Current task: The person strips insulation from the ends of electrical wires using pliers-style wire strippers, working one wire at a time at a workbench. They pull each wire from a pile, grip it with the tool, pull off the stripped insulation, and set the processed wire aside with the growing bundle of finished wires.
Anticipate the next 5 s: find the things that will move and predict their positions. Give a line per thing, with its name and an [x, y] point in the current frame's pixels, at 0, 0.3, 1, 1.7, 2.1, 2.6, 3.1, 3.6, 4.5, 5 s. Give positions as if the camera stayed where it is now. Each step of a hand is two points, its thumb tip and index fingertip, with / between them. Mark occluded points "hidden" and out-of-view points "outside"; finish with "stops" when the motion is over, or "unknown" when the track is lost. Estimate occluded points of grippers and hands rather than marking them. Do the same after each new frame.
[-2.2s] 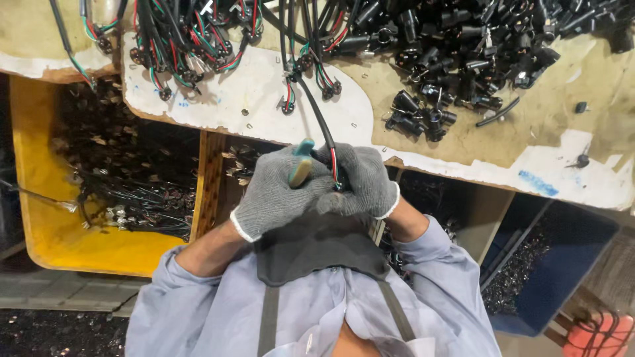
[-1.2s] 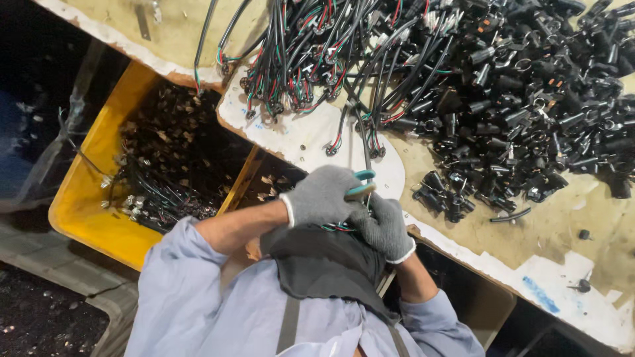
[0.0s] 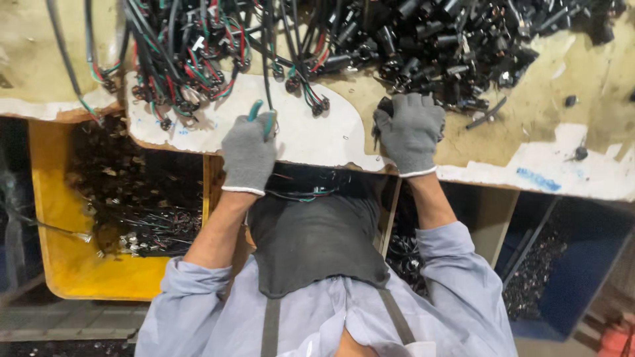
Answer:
teal-handled pliers: [262, 117] [266, 111] [282, 163] [309, 253] [324, 86] [269, 143] [229, 112] [238, 117] [293, 163] [270, 206]
black cable with colored wires: [265, 64] [266, 51] [298, 113] [287, 142] hidden hidden hidden hidden hidden hidden
black cable with colored wires: hidden hidden hidden hidden hidden [274, 93] [257, 47] [265, 61] [309, 114] [297, 135]
black ignition switch barrel: hidden [432, 98] [341, 177] hidden hidden hidden hidden hidden hidden hidden
black ignition switch barrel: hidden hidden [396, 135] [396, 135] [396, 135] [392, 122] [391, 146] [340, 182] [321, 184] hidden
left hand: [279, 123]/[276, 115] [284, 130]/[270, 108] [310, 182]/[312, 154] [339, 264]/[349, 256] [341, 103]/[327, 102] [268, 146]/[271, 136] [245, 104]/[238, 91] [256, 118]/[254, 109] [310, 178]/[315, 153] [296, 247]/[310, 238]
right hand: [379, 113]/[394, 104] [450, 97]/[425, 85] [322, 196]/[334, 166] [319, 217]/[310, 196] [331, 192]/[338, 171] [390, 137]/[403, 126] [384, 158]/[393, 128] [339, 177]/[337, 179] [305, 206]/[304, 162] [310, 213]/[312, 199]

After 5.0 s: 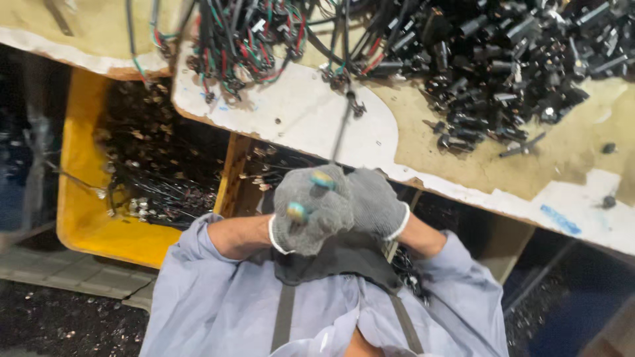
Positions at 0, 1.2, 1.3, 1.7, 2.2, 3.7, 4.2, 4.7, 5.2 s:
teal-handled pliers: [309, 196] [327, 113] [324, 113] [330, 114] [324, 113] [320, 120] [321, 110] [301, 104] [321, 111]
black cable with colored wires: [346, 50] [347, 55] [349, 56] [347, 54] [347, 52] [342, 64] [345, 62] [348, 67] [350, 65]
black ignition switch barrel: hidden [423, 118] [400, 144] [391, 169] [375, 175] [370, 186] stops
left hand: [327, 240]/[341, 235] [343, 122]/[333, 102] [344, 122]/[333, 107] [346, 131]/[335, 104] [339, 129]/[334, 110] [328, 139]/[324, 110] [335, 126]/[328, 102] [317, 115]/[318, 90] [338, 128]/[321, 120]
right hand: [334, 211]/[338, 199] [409, 121]/[411, 101] [378, 141]/[392, 131] [369, 165]/[384, 164] [355, 170]/[368, 168] [349, 183]/[365, 178] [350, 178]/[363, 177] stops

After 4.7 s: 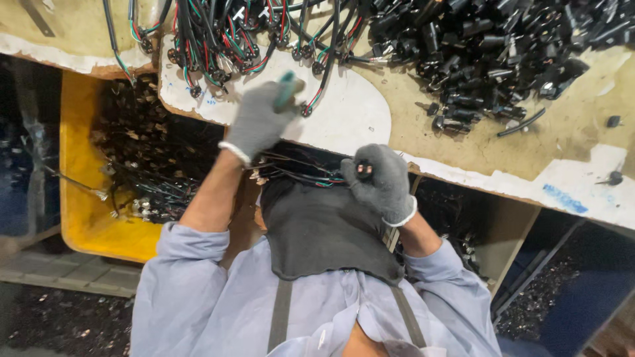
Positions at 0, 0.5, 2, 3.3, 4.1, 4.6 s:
teal-handled pliers: [288, 91] [309, 98] [309, 137] [312, 79] [342, 114] [332, 112]
black cable with colored wires: [332, 50] [336, 48] [356, 103] hidden hidden hidden
black cable with colored wires: hidden hidden hidden hidden [355, 79] [359, 95]
black ignition switch barrel: [364, 171] [363, 167] [350, 167] hidden hidden hidden
black ignition switch barrel: hidden hidden hidden [445, 49] [371, 142] [366, 145]
left hand: [305, 102]/[304, 76] [328, 115]/[310, 108] [330, 159]/[320, 158] [327, 102]/[313, 87] [355, 143]/[359, 120] [354, 142]/[329, 136]
right hand: [345, 162]/[359, 159] [344, 162]/[358, 159] [330, 180]/[341, 161] [441, 52]/[456, 25] [342, 151]/[355, 120] [354, 155]/[358, 140]

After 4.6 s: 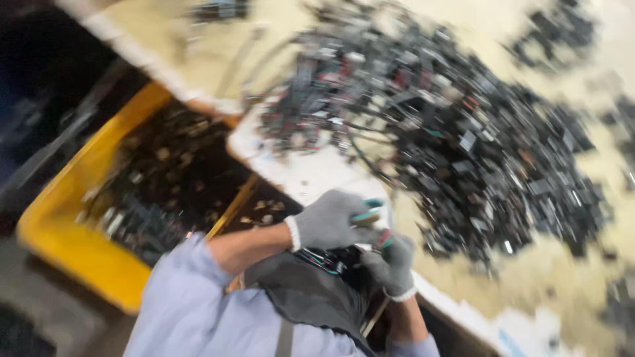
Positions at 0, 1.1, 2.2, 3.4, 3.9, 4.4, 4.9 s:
teal-handled pliers: [366, 212] [366, 230] [364, 181] [365, 224] [321, 248] [385, 168] [359, 197]
black cable with colored wires: hidden hidden [392, 157] [378, 206] [353, 221] hidden hidden
black cable with colored wires: hidden hidden hidden hidden hidden [410, 154] [385, 160]
black ignition switch barrel: [377, 248] [374, 264] hidden hidden hidden hidden hidden
black ignition switch barrel: hidden hidden [383, 226] [365, 250] hidden hidden hidden
left hand: [377, 240]/[356, 229] [371, 259]/[360, 251] [355, 196]/[351, 182] [363, 247]/[363, 241] [350, 291]/[345, 294] [393, 177]/[388, 171] [360, 219]/[360, 196]
right hand: [365, 252]/[370, 242] [351, 270]/[365, 254] [369, 224]/[382, 224] [353, 253]/[352, 243] [332, 279]/[346, 272] [367, 226]/[378, 207] [418, 187]/[446, 182]

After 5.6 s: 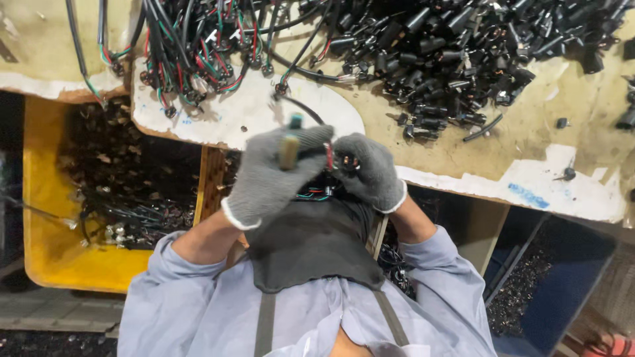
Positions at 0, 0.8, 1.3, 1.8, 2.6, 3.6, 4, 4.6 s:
teal-handled pliers: [291, 143] [226, 167] [291, 70] [278, 103] [303, 141] [286, 186] [332, 50] [277, 108]
black cable with colored wires: [310, 113] [315, 127] hidden hidden hidden hidden hidden hidden
black cable with colored wires: [308, 42] [308, 42] [310, 33] [305, 46] [331, 105] [317, 113] hidden hidden
black cable with colored wires: hidden hidden hidden hidden [331, 34] [331, 34] [314, 41] [291, 50]
black ignition switch barrel: [347, 162] [332, 183] hidden hidden hidden hidden hidden hidden
black ignition switch barrel: hidden hidden hidden [342, 39] [341, 170] hidden hidden hidden
left hand: [320, 162]/[321, 135] [301, 186]/[308, 174] [319, 78]/[310, 74] [300, 109]/[291, 98] [327, 165]/[332, 135] [319, 211]/[324, 209] [362, 73]/[331, 52] [298, 130]/[284, 99]
right hand: [333, 168]/[338, 149] [319, 200]/[326, 173] [308, 207]/[304, 185] [329, 34]/[332, 16] [326, 202]/[342, 155] [312, 200]/[322, 181] [302, 210]/[303, 179] [397, 69]/[408, 54]

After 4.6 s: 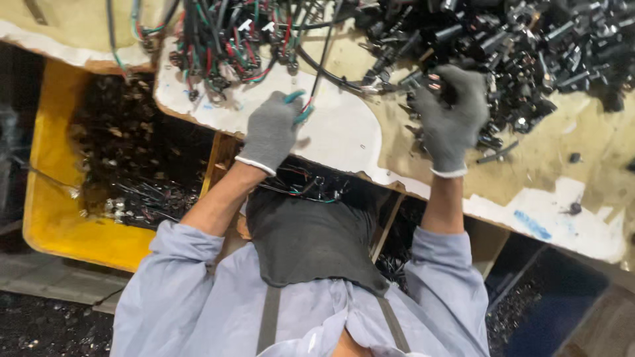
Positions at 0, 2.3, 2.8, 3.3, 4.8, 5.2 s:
teal-handled pliers: [299, 106] hidden hidden [275, 67] [285, 69] [318, 141]
black cable with colored wires: hidden hidden hidden [316, 106] [316, 106] [331, 116]
right hand: [426, 84]/[439, 71] [366, 14]/[408, 28] [431, 66]/[440, 56] [367, 167]/[367, 160] [517, 58]/[507, 45] [389, 154]/[401, 139]

